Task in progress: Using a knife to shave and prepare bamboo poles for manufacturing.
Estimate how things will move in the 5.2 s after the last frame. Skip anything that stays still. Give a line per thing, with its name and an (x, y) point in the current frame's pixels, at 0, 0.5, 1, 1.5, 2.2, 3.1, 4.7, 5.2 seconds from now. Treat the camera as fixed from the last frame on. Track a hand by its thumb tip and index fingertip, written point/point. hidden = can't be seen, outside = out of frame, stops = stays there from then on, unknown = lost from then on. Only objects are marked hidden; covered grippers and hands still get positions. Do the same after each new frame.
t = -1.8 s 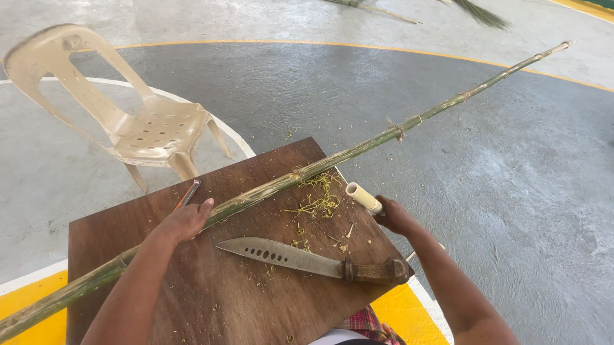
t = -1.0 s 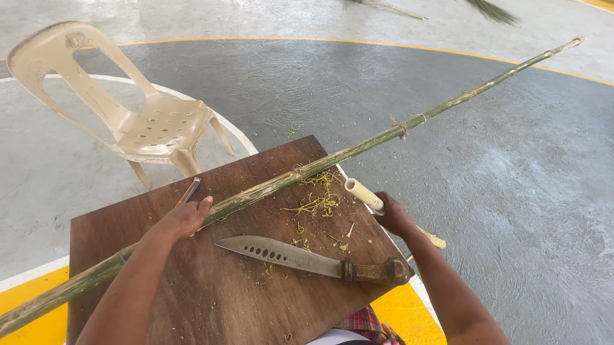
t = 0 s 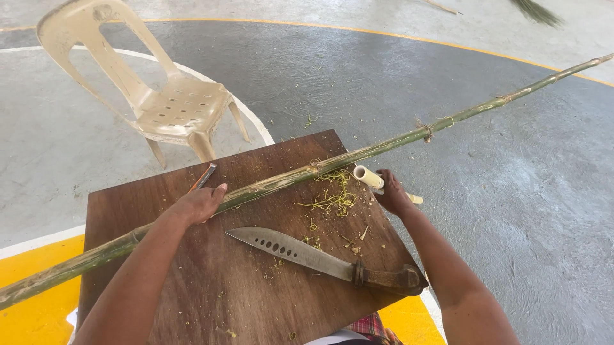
long green bamboo pole: (315, 170) (316, 167) (319, 162) (315, 168) (302, 177) (305, 184) (319, 175) (315, 178)
left hand: (223, 184)/(213, 208) (241, 202)/(221, 195) (239, 201)/(220, 193) (231, 206)/(213, 204) (113, 274)/(91, 269) (109, 288)/(91, 263) unknown
right hand: (372, 192)/(378, 172) (390, 204)/(391, 172) (416, 161)/(429, 143) (427, 136)/(416, 134) (421, 152)/(427, 136) (419, 139)/(419, 128) (400, 158)/(402, 141) (413, 144)/(419, 129)

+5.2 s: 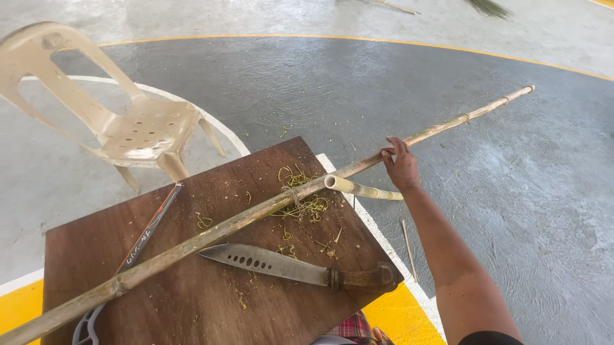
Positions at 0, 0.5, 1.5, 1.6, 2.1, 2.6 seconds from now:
long green bamboo pole: (291, 196) (255, 208) (205, 225) (203, 226) (203, 225) (207, 215)
right hand: (384, 152)/(388, 137) (385, 151)/(393, 140) (377, 145)/(382, 139) (377, 146)/(381, 139) (372, 146)/(372, 143) (366, 136)/(369, 140)

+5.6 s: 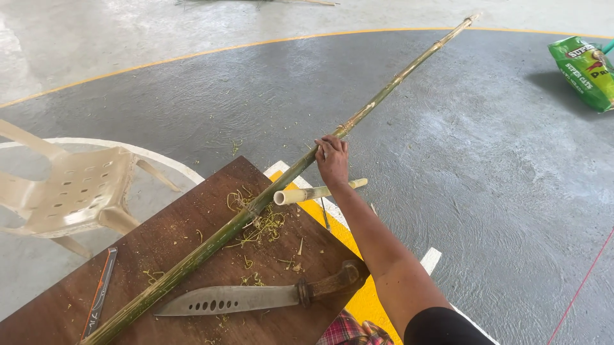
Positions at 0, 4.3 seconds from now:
right hand: (319, 150)/(317, 142) (333, 149)/(321, 137)

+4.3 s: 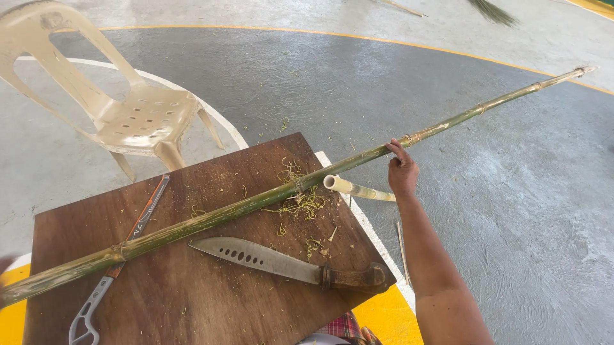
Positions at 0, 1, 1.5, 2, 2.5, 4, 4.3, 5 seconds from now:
large knife with perforated blade: (296, 269) (296, 269) (281, 236) (496, 280) (438, 186) (427, 197) (423, 184) (438, 236)
left hand: (26, 266)/(42, 243) (376, 161)/(393, 140) (373, 158)/(391, 140) (383, 149)/(393, 134) (379, 153)/(386, 135) (380, 152)/(381, 141) (377, 155)/(380, 144) (378, 153)/(379, 138)
right hand: (396, 160)/(388, 144) (400, 159)/(408, 142) (345, 313)/(336, 275) (527, 333)/(519, 314) (444, 238)/(453, 213) (437, 246)/(446, 225) (432, 222)/(440, 203) (451, 281)/(460, 263)

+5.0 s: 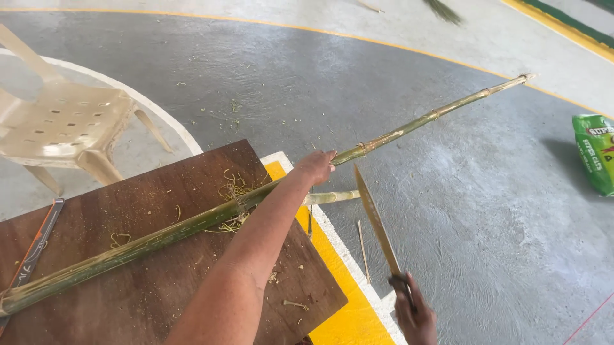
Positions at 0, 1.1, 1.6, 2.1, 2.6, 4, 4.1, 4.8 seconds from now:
long green bamboo pole: (242, 205) (217, 217) (243, 186) (259, 168) (248, 179) (237, 197) (235, 198) (248, 167)
large knife with perforated blade: (389, 252) (238, 282) (237, 289) (237, 289) (237, 289) (242, 293) (240, 296) (217, 291)
left hand: (331, 167)/(332, 151) (174, 248)/(187, 217) (244, 203)/(261, 174) (247, 216)/(267, 162) outside (128, 235)/(152, 183) (131, 243)/(120, 204) (152, 209)/(153, 173)
right hand: (402, 296)/(410, 276) (264, 290)/(266, 263) (177, 301)/(181, 269) (240, 177)/(235, 166) (336, 145)/(331, 149) (284, 298)/(290, 266) (275, 305)/(283, 268) (253, 309)/(258, 269)

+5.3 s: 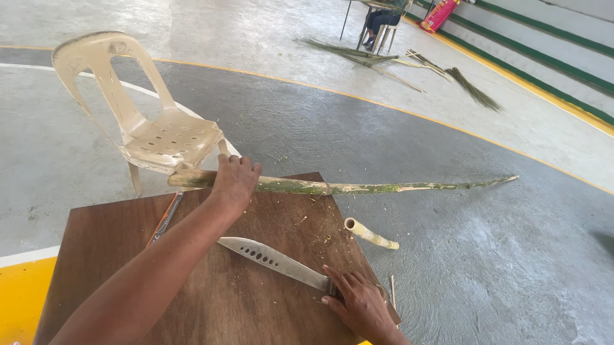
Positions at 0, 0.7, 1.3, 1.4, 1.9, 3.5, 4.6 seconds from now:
shorter hollow bamboo piece: (370, 235) (370, 235) (370, 235) (370, 235) (375, 238) (238, 174) hidden
large knife with perforated blade: (310, 277) (353, 249) (346, 271) (339, 272) (338, 277) stops
left hand: (237, 207)/(250, 166) (312, 302)/(329, 285) outside/(303, 324) (277, 316)/(292, 293) (271, 246)/(275, 240) (225, 302)/(210, 256) unknown
right hand: (322, 301)/(328, 264) (366, 275)/(378, 239) (361, 298)/(369, 261) (354, 299)/(362, 264) (345, 253)/(363, 221) outside unknown

